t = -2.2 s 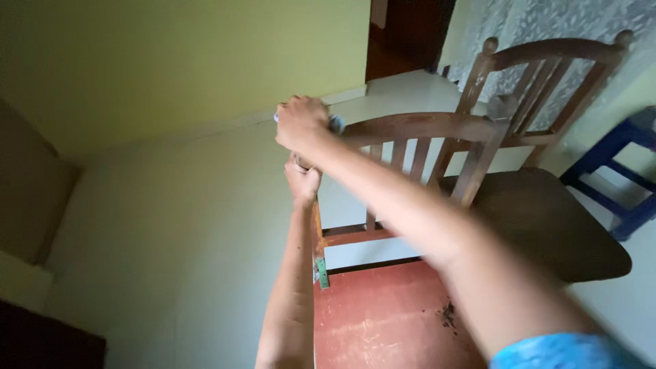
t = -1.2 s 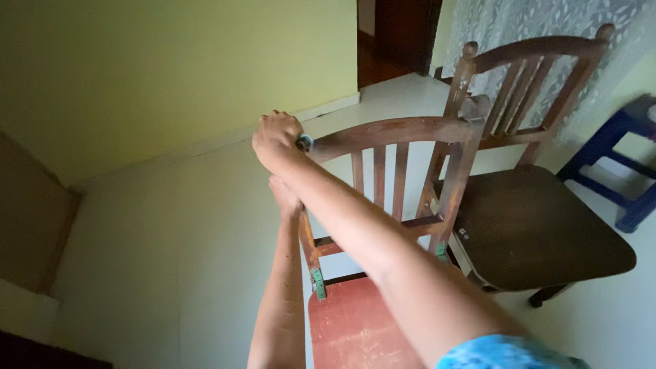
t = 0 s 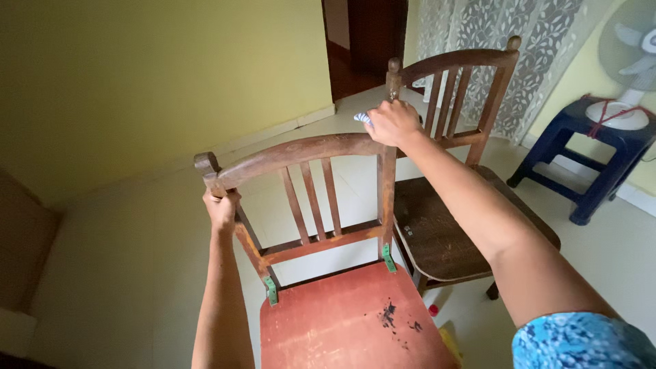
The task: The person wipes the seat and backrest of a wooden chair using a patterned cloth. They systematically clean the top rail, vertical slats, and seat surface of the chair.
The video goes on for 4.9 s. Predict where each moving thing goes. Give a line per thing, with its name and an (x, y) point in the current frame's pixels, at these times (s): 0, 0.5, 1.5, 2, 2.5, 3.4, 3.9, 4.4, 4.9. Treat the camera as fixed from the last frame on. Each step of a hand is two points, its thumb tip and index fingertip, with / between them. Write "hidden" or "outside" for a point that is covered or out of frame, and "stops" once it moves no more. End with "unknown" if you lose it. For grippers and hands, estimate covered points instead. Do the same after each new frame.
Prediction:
blue patterned cloth: (366, 119) (372, 117) (377, 157) (383, 179) (380, 162) (376, 153) (383, 208) (382, 166) (380, 212)
left hand: (235, 196)/(232, 190) (236, 196)/(232, 188) (310, 151)/(289, 137) stops
right hand: (371, 124)/(381, 123) (381, 118)/(381, 114) (375, 169)/(398, 149) (380, 182)/(394, 170) (373, 166)/(389, 158) (369, 163)/(382, 154) (376, 207)/(386, 203) (372, 167)/(377, 163) (371, 207)/(377, 203)

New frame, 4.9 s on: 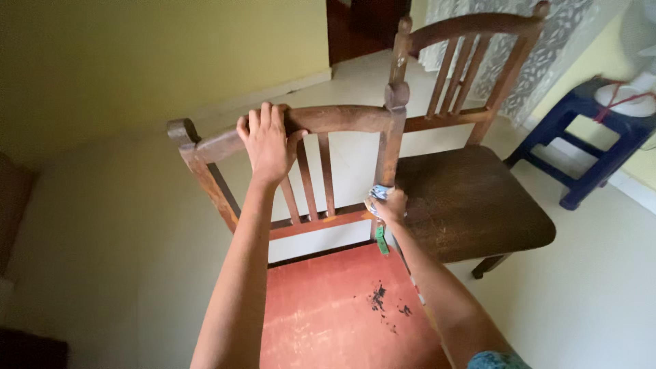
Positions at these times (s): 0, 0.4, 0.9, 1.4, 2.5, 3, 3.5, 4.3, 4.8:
blue patterned cloth: (378, 197) (387, 143) (379, 179) (388, 174) (374, 196) (380, 167) (385, 138) (386, 217) (352, 286)
left hand: (306, 130)/(281, 108) (307, 126)/(282, 106) (305, 130)/(283, 109) (309, 124)/(288, 103) (303, 133)/(280, 112) (297, 137)/(275, 115) (303, 139)/(281, 116) (305, 135)/(282, 113) (213, 124)/(216, 125)
right hand: (370, 191)/(376, 187) (375, 141)/(389, 136) (372, 179)/(387, 174) (376, 175)/(389, 176) (368, 190)/(378, 187) (369, 167)/(380, 165) (378, 138)/(384, 134) (378, 217)/(378, 211) (368, 267)/(358, 264)

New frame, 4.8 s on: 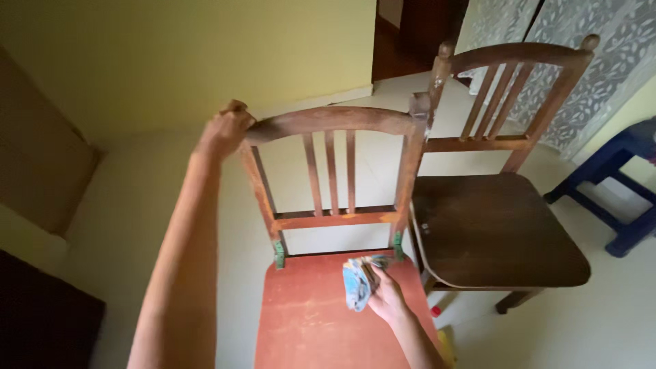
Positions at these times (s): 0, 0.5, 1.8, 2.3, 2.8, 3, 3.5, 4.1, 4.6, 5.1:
blue patterned cloth: (359, 282) (253, 154) (265, 218) (278, 221) (285, 222) (294, 218) (297, 219) (293, 213) (319, 213) (316, 225)
left hand: (250, 117)/(253, 119) (249, 125)/(250, 124) (259, 134)/(243, 117) (257, 132)/(239, 115) (254, 132)/(239, 118) (256, 134)/(241, 121) (255, 134)/(239, 118) (256, 134)/(242, 121) (252, 134)/(237, 119) (254, 131)/(237, 116)
right hand: (376, 266)/(367, 263) (236, 160)/(253, 149) (278, 223)/(276, 208) (278, 225)/(276, 214) (295, 226)/(294, 216) (304, 219)/(306, 215) (301, 216)/(301, 220) (300, 208)/(300, 208) (322, 216)/(330, 207) (327, 224)/(322, 210)

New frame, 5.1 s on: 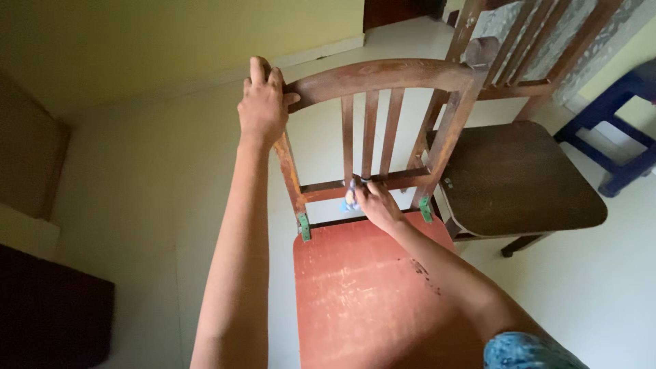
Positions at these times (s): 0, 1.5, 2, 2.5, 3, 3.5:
blue patterned cloth: (353, 196) (357, 191) (353, 193) (388, 214) (372, 194) (373, 192)
right hand: (364, 194)/(359, 180) (354, 196)/(356, 187) (358, 195)/(364, 187) (389, 218)/(393, 207) (384, 192)/(374, 179) (380, 191)/(374, 182)

